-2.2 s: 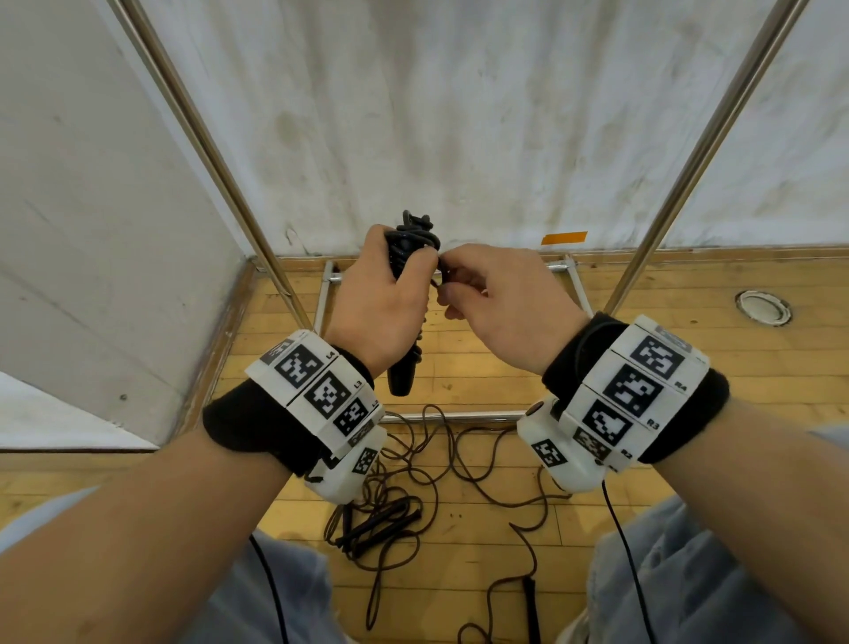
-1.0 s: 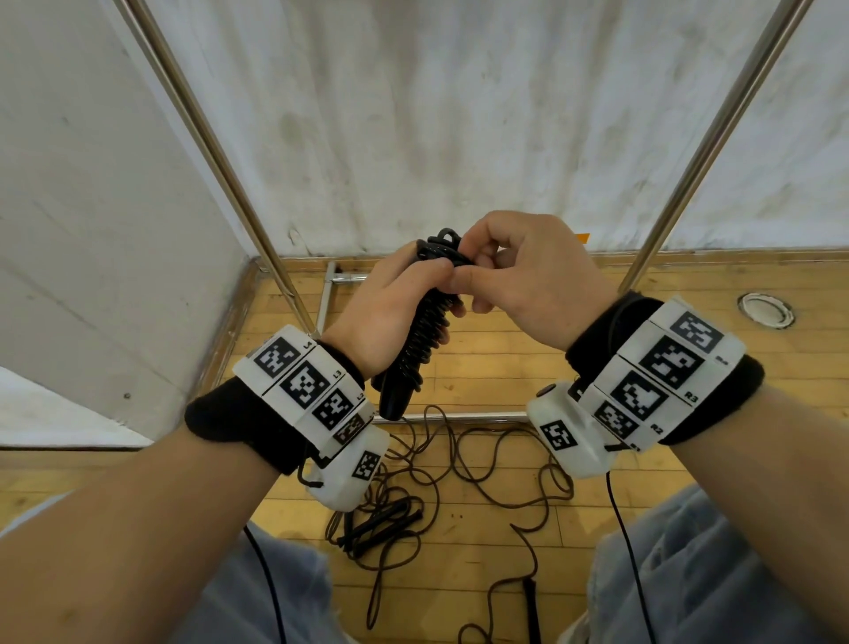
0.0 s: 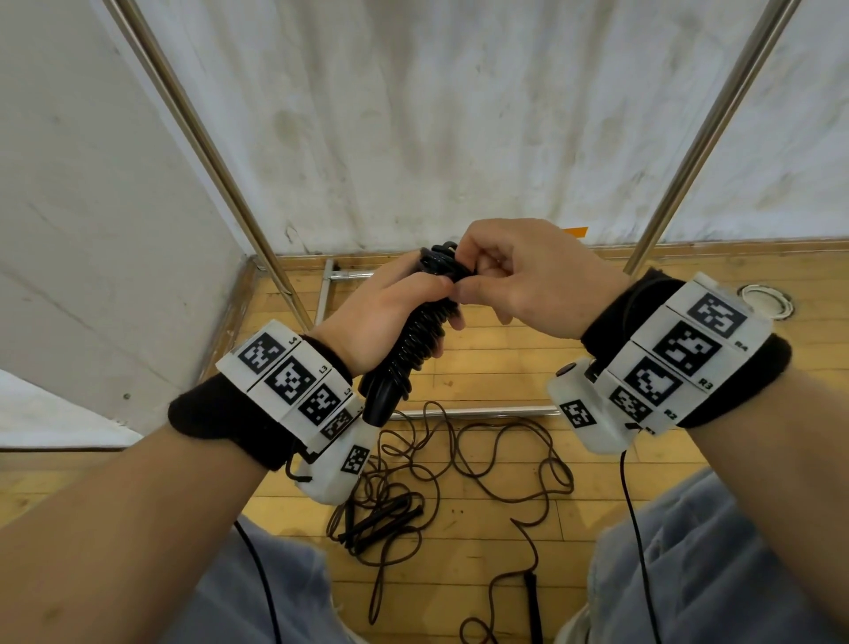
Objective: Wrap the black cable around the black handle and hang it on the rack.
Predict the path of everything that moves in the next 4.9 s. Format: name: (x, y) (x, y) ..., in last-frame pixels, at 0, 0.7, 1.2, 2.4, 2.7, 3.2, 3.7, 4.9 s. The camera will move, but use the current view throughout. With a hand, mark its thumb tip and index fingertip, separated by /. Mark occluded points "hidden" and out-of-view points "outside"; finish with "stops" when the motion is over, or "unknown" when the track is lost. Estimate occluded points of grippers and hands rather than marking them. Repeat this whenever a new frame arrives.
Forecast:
coiled black jump rope: (419, 332) (416, 312) (419, 309) (422, 301) (427, 311) (429, 308) (427, 310) (450, 258)
left hand: (452, 281)/(467, 283) (443, 227)/(430, 260) (430, 239)/(429, 257) (425, 220)/(428, 238) (449, 236)/(461, 250) (440, 247)/(442, 246) (442, 220)/(442, 248) (460, 256)/(449, 244)
right hand: (444, 284)/(462, 279) (443, 274)/(444, 276) (447, 268)/(450, 271) (445, 251)/(445, 250) (461, 236)/(458, 241) (459, 254)/(459, 249) (449, 267)/(452, 261) (486, 247)/(502, 265)

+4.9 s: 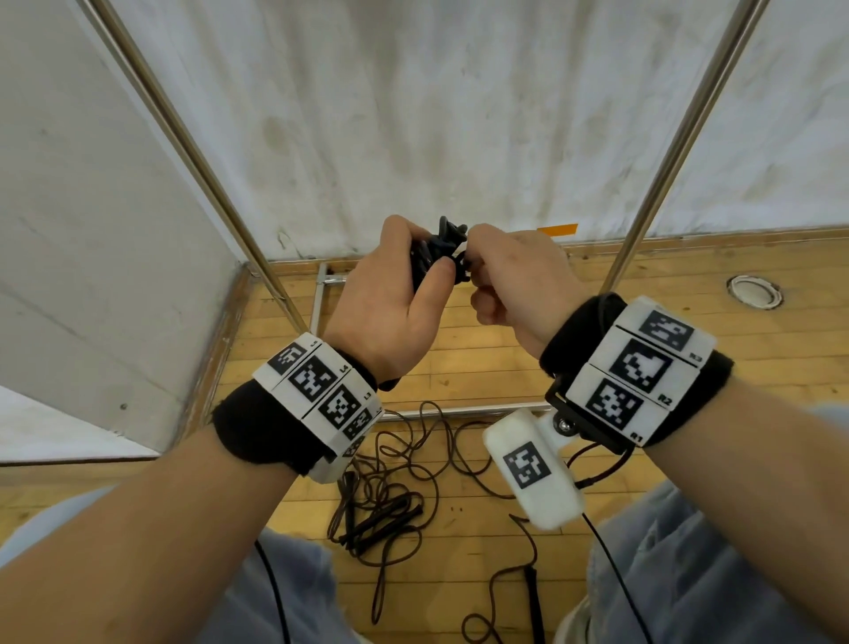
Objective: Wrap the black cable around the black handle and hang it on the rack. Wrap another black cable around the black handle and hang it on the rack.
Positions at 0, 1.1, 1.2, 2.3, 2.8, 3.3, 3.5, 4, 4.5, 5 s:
coiled black jump rope: (435, 259) (428, 290) (406, 246) (413, 289) (439, 22) hidden hidden outside outside hidden
left hand: (444, 258)/(434, 245) (425, 225)/(423, 219) (448, 224)/(424, 223) (436, 228)/(410, 228) outside unknown
right hand: (470, 248)/(485, 265) (456, 243)/(438, 267) (455, 234)/(438, 264) (473, 189)/(456, 208) outside unknown

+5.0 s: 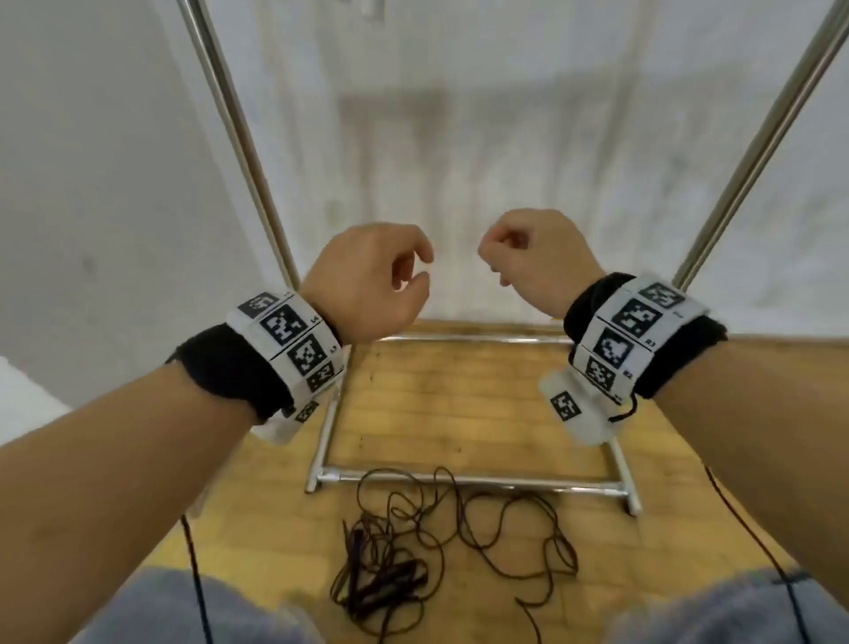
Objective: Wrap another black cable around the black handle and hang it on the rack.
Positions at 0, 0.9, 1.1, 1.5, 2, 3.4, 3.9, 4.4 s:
dark jump rope with slim black handles: (504, 544) (459, 526) (457, 498) (447, 426) (471, 459) (481, 423) (464, 385) (446, 405)
left hand: (425, 272)/(432, 264) (438, 498)/(435, 504) (434, 463)/(435, 465) (422, 391)/(428, 390) (473, 335)/(469, 358) (490, 357)/(492, 379) (432, 293)/(438, 307) (408, 254)/(407, 274)
right hand: (482, 244)/(482, 257) (449, 489)/(442, 482) (444, 452)/(451, 462) (459, 331)/(462, 341) (543, 205)/(527, 230) (513, 265)/(493, 281) (450, 345)/(453, 340) (417, 401)/(427, 436)

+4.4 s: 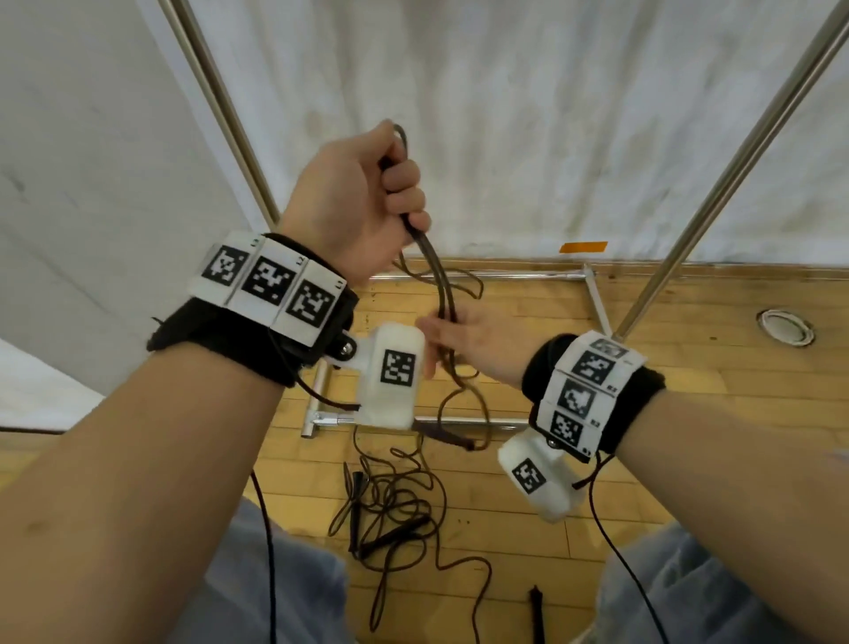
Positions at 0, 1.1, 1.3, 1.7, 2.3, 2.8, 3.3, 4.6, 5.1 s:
dark jump rope with slim black handles: (447, 312) (474, 322) (455, 300) (402, 250) (446, 295) (434, 275) (397, 259) (419, 311) (483, 325)
left hand: (393, 129)/(392, 151) (484, 289)/(491, 293) (459, 263)/(473, 260) (395, 200)/(408, 194) (498, 292)/(490, 297) (460, 222)/(470, 243) (357, 148)/(382, 177) (406, 184)/(421, 208) (518, 313)/(505, 297)
right hand: (413, 326)/(425, 366) (574, 157)/(552, 174) (551, 192)/(531, 212) (454, 297)/(431, 361) (507, 205)/(488, 218) (515, 196)/(486, 231) (474, 340)/(480, 368) (462, 308)/(459, 341) (530, 177)/(520, 211)

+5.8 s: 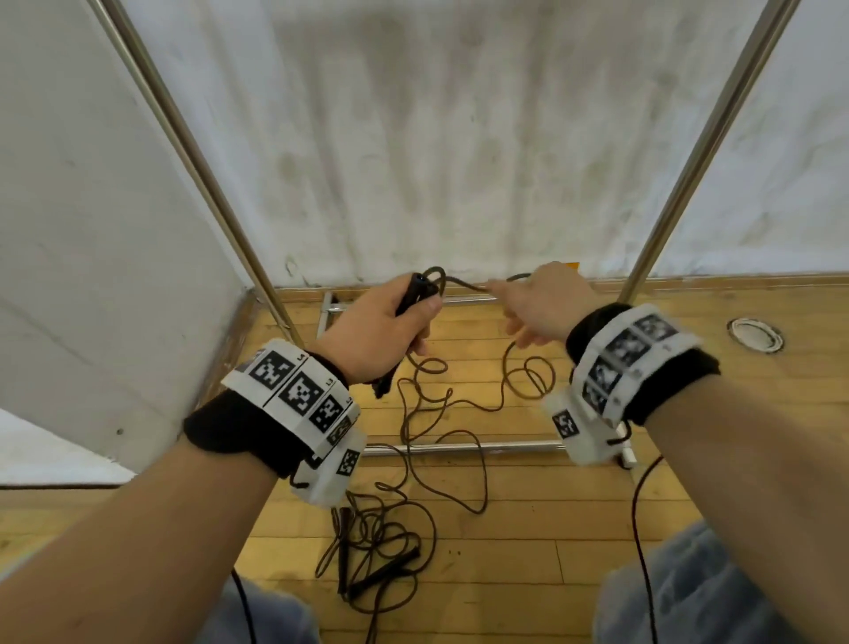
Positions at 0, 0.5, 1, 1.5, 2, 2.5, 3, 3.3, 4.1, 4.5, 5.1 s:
dark jump rope with slim black handles: (409, 319) (390, 236) (380, 185) (376, 188) (375, 206) (378, 233) (330, 223) (266, 220) (448, 359) (414, 280) (386, 284)
left hand: (439, 294)/(435, 315) (422, 253)/(400, 264) (373, 215)/(373, 205) (379, 208)/(392, 229) (392, 220)/(396, 223) (393, 235)/(402, 234) (356, 243)/(361, 231) (291, 239)/(288, 229) (420, 375)/(440, 370) (414, 311)/(425, 290) (384, 289)/(366, 281)
right hand: (492, 278)/(504, 319) (426, 191)/(426, 220) (449, 66)/(430, 98) (449, 159)/(429, 193) (444, 262)/(442, 279) (405, 331)/(407, 345) (403, 336)/(418, 358) (409, 352)/(421, 376) (439, 272)/(459, 289) (462, 275)/(456, 285) (388, 344)/(417, 384)

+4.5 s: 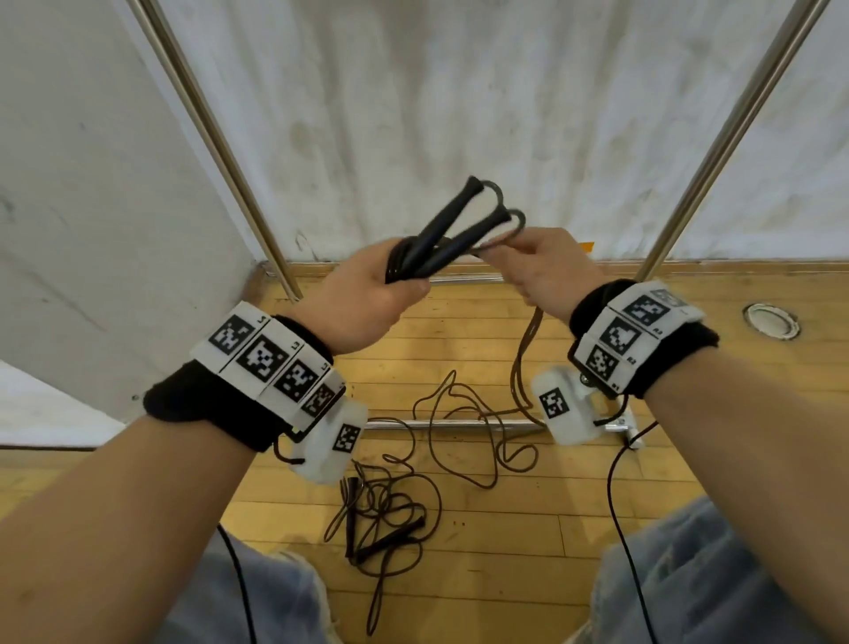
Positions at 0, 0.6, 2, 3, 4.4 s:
dark jump rope with slim black handles: (431, 250) (402, 253) (447, 320) (414, 236) (425, 329)
left hand: (431, 280)/(443, 259) (399, 259)/(381, 250) (418, 333)/(429, 316) (415, 247)/(398, 228) (421, 340)/(417, 309)
right hand: (480, 246)/(473, 256) (403, 314)/(432, 354) (468, 243)/(481, 274) (414, 296)/(433, 340) (424, 295)/(431, 333)

